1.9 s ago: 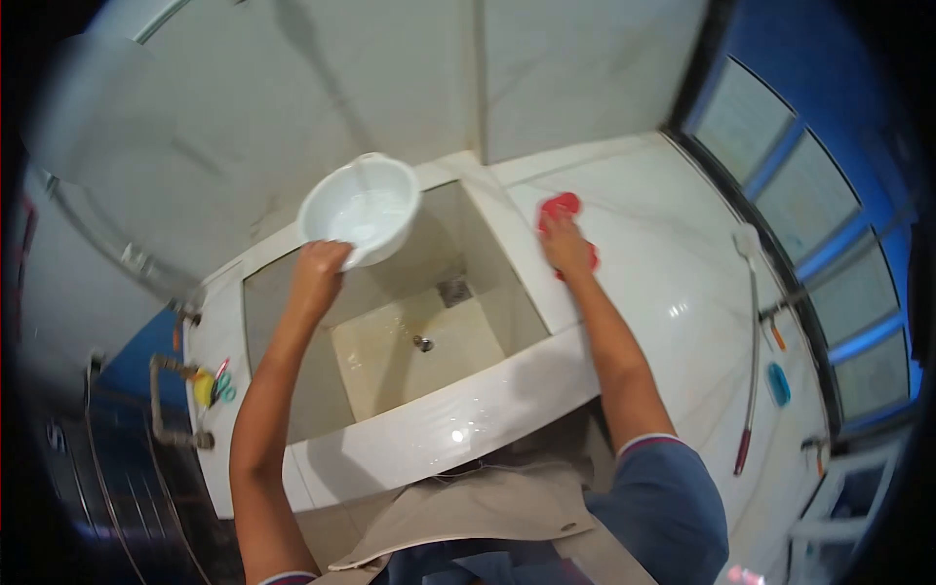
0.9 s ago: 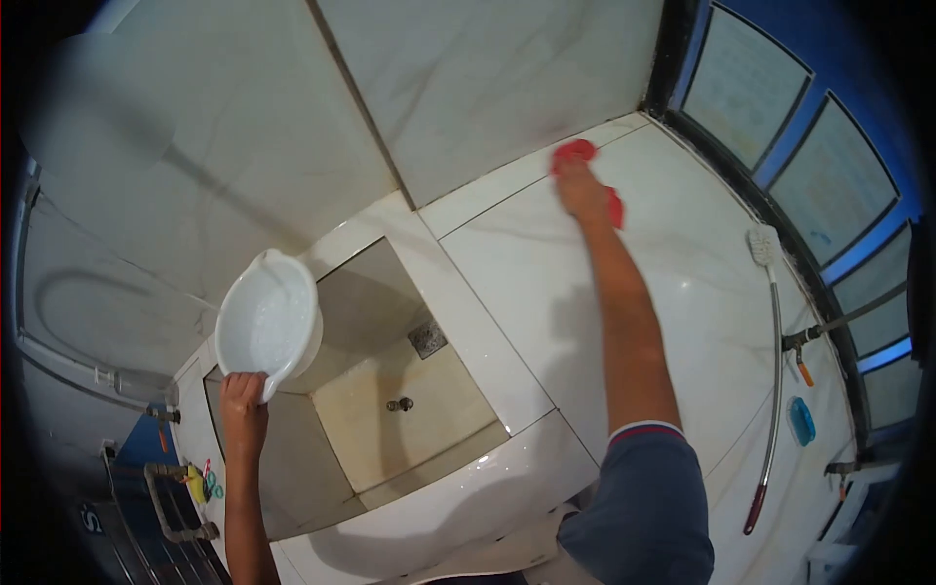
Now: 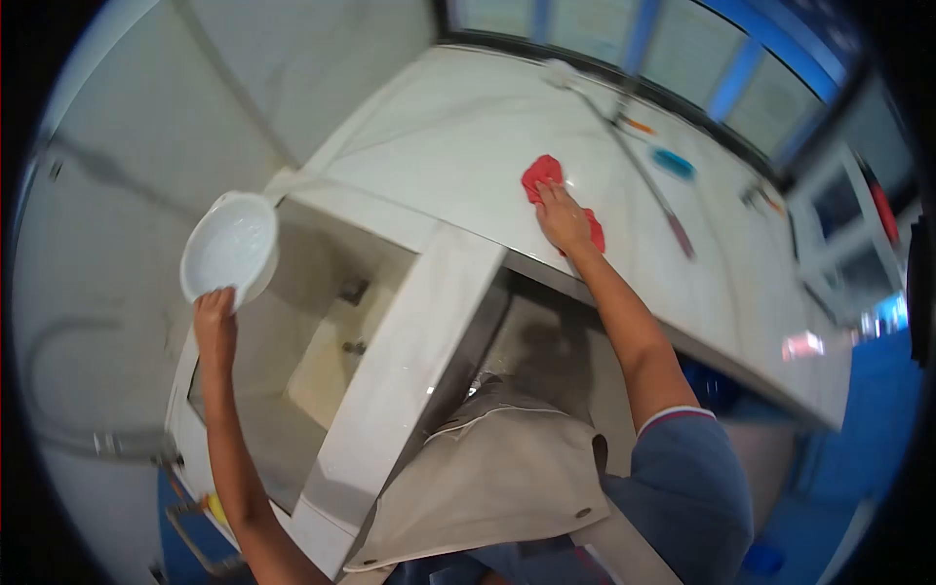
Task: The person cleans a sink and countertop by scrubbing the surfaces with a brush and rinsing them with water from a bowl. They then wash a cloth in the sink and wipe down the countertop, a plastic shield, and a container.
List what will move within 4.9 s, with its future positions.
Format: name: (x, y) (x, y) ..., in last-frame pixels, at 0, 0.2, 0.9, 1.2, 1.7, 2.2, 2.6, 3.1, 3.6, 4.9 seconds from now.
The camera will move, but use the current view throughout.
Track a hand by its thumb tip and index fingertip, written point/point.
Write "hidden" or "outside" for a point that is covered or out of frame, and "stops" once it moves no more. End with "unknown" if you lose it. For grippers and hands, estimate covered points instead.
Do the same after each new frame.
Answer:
white plastic bowl: (230, 252) (283, 240) (789, 352) (846, 387) (864, 425) (872, 423) (864, 448) (847, 458) (844, 456) (769, 540)
red cloth: (560, 203) (630, 251) (780, 344) (818, 368) (845, 402) (847, 373) (835, 412) (822, 437) (843, 386) (834, 400)
left hand: (228, 304)/(233, 291) (271, 309)/(281, 295) (778, 383)/(782, 382) (836, 395)/(837, 396) (856, 433)/(858, 430) (868, 442)/(870, 438) (863, 466)/(864, 462) (853, 460)/(852, 456) (851, 457)/(850, 456) (773, 553)/(769, 555)
right hand: (542, 206)/(542, 183) (613, 252)/(614, 229) (777, 339)/(781, 321) (816, 366)/(822, 352) (844, 400)/(850, 389) (856, 365)/(853, 356) (835, 418)/(830, 420) (823, 422)/(823, 427) (846, 369)/(844, 377) (830, 404)/(832, 390)

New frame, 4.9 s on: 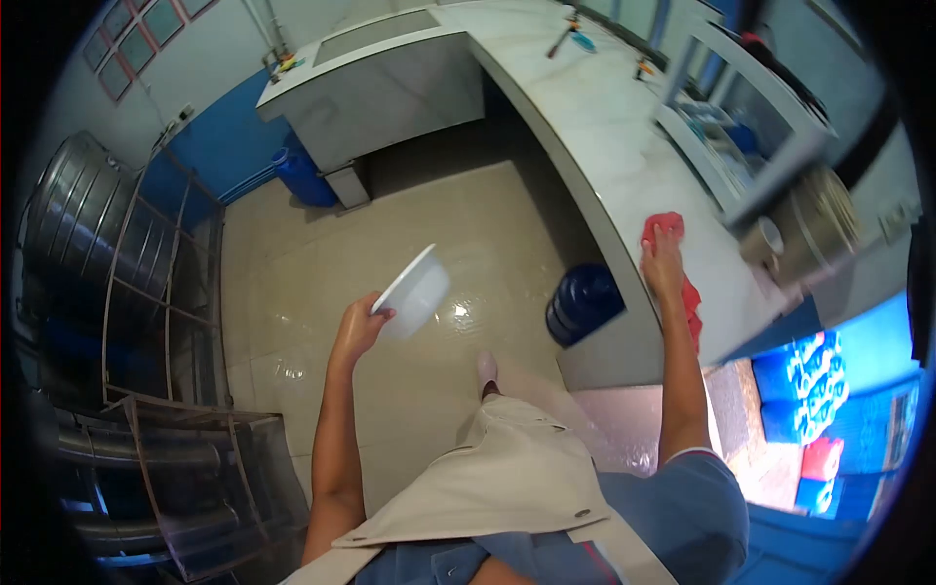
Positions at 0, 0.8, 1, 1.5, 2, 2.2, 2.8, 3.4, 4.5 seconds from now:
white plastic bowl: (414, 292) (329, 77) (327, 38) (308, 48) (316, 26) stops
red cloth: (671, 271) (516, 66) (509, 52) (450, 15) (380, 11) (379, 10) (381, 15) (378, 9) (409, 6)
left hand: (390, 313)/(387, 303) (317, 93)/(316, 90) (326, 51)/(326, 47) (317, 56)/(315, 52) (369, 7)/(368, 7) (381, 7)/(379, 8) (377, 1)/(377, 4) (371, 8)/(381, 14) outside
right hand: (647, 239)/(658, 222) (502, 54)/(505, 52) (497, 40)/(501, 39) (437, 10)/(439, 13) (382, 6)/(384, 8) (378, 7)/(379, 8) (379, 10)/(375, 12) (377, 2)/outside (401, 8)/(400, 10)

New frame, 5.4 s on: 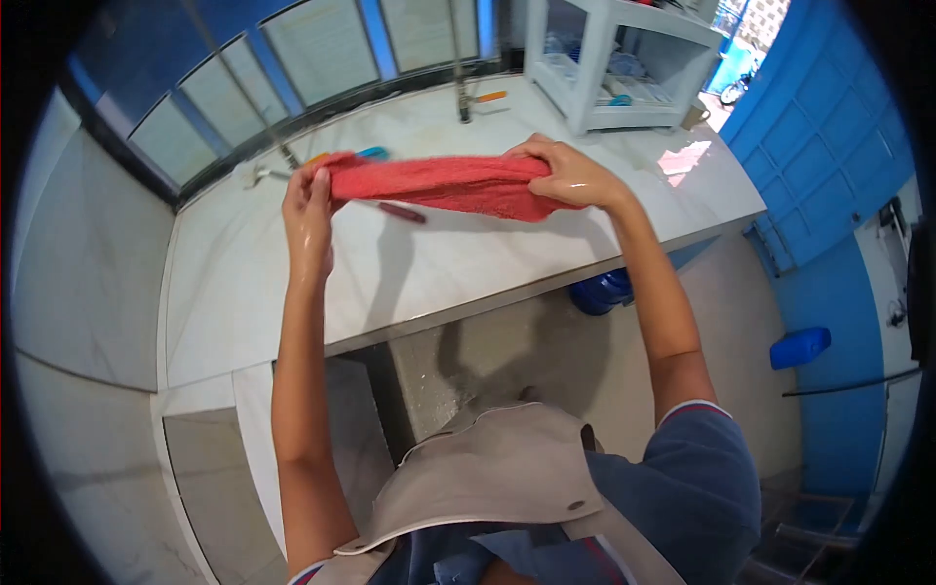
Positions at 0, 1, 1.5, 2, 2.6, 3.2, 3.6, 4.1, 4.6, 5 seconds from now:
red cloth: (443, 184) (522, 188) (670, 168) (739, 177) (719, 163) (718, 142) (710, 142) (717, 140) (710, 138) (739, 173)
beige mug: (693, 114) (693, 114) (693, 114) (693, 114) (714, 102) (732, 40) (688, 21) (696, 23) (722, 30) hidden
left hand: (322, 167)/(333, 166) (485, 148)/(482, 141) (635, 148)/(633, 146) (716, 144)/(694, 123) (725, 115)/(709, 96) (725, 34)/(738, 31) (690, 16)/(694, 17) (693, 14)/(707, 19) (730, 99)/(735, 91) (737, 151)/(736, 143)
right hand: (531, 178)/(506, 162) (498, 188)/(495, 168) (669, 158)/(666, 145) (736, 168)/(736, 159) (705, 152)/(695, 142) (711, 135)/(707, 125) (700, 132)/(690, 122) (711, 125)/(710, 117) (696, 123)/(695, 112) (736, 162)/(738, 151)

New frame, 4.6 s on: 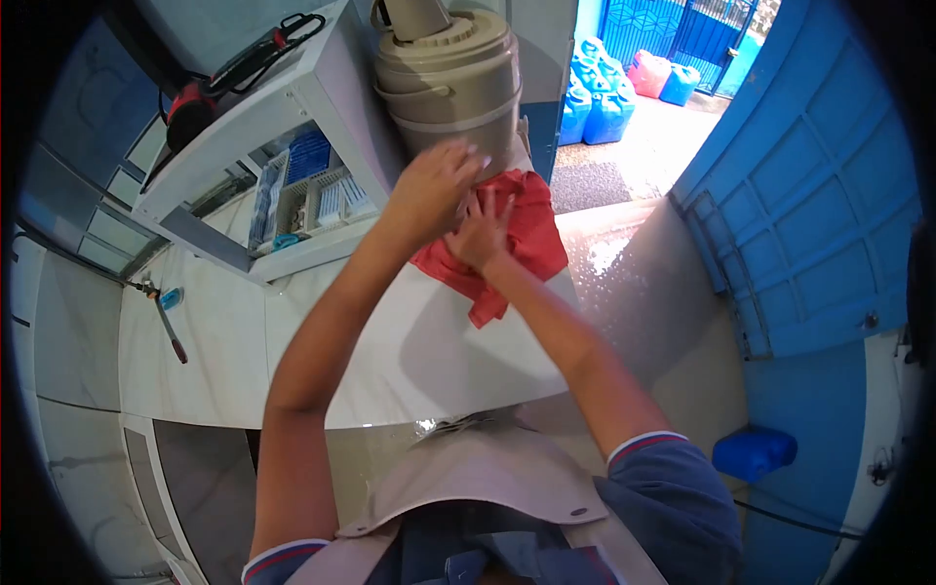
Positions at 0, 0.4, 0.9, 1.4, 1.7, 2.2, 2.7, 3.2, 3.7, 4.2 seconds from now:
red cloth: (496, 241) (533, 319) (367, 404) (241, 455) (244, 497) (225, 511) (238, 529) (259, 522) (274, 506) (251, 468)
left hand: (461, 186)/(484, 159) (472, 306)/(479, 286) (293, 442)/(299, 431) (239, 482)/(249, 466) (230, 482)/(234, 473) (213, 511)/(219, 499) (249, 526)/(250, 517) (266, 520)/(271, 519) (278, 515)/(280, 508) (222, 466)/(220, 457)
right hand: (454, 223)/(471, 193) (526, 298)/(548, 270) (329, 409)/(339, 388) (226, 470)/(229, 464) (233, 503)/(230, 487) (214, 500)/(217, 494) (226, 531)/(219, 526) (232, 514)/(245, 513) (252, 485)/(260, 478) (235, 444)/(248, 414)

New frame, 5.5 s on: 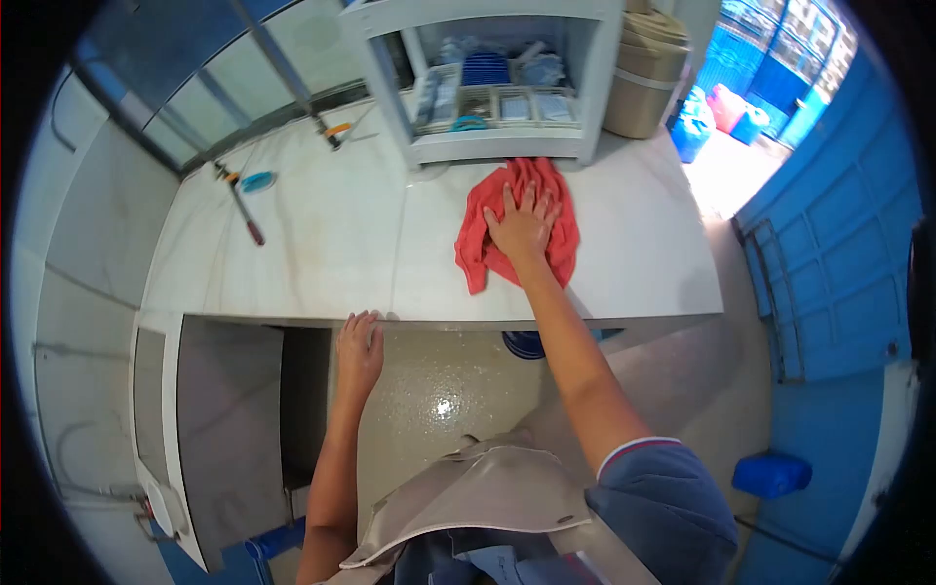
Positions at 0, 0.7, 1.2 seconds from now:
red cloth: (518, 224) (364, 205) (387, 127)
left hand: (380, 330)/(376, 315) (250, 250)/(246, 241) (262, 193)/(245, 182)
right hand: (488, 213)/(509, 182) (348, 186)/(370, 162) (374, 109)/(398, 92)

